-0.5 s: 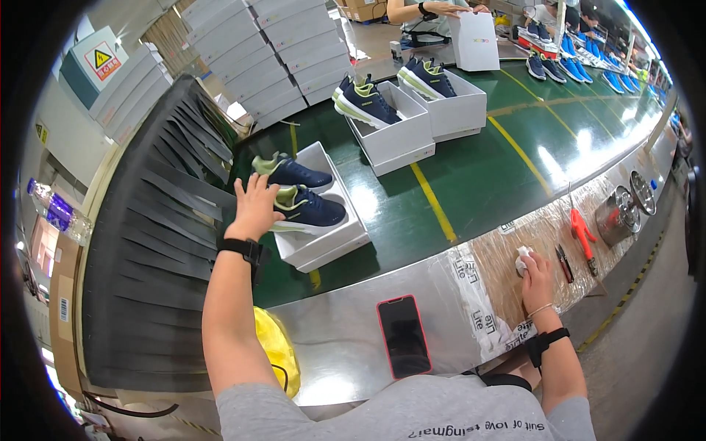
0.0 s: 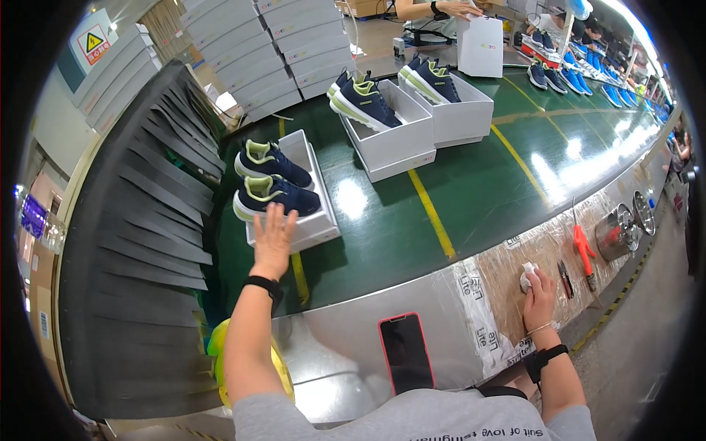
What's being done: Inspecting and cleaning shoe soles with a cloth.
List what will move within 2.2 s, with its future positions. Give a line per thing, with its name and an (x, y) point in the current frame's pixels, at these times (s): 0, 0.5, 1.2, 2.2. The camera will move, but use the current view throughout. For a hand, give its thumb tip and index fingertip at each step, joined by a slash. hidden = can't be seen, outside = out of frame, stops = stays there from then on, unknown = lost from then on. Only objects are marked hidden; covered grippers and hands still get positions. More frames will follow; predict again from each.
white open shoebox: (293, 198) (270, 176) stops
pair of navy and lime sneakers: (274, 182) (259, 158) stops
white open shoebox: (389, 136) (387, 137) (403, 186) (403, 186)
pair of navy and lime sneakers: (362, 103) (362, 103) (379, 161) (486, 255)
left hand: (286, 244)/(292, 210) (368, 159)/(368, 132) (367, 176)/(372, 152) (443, 212)/(461, 227)
right hand: (532, 291)/(530, 275) (533, 293)/(532, 278) (537, 293)/(536, 276) (547, 301)/(553, 288)

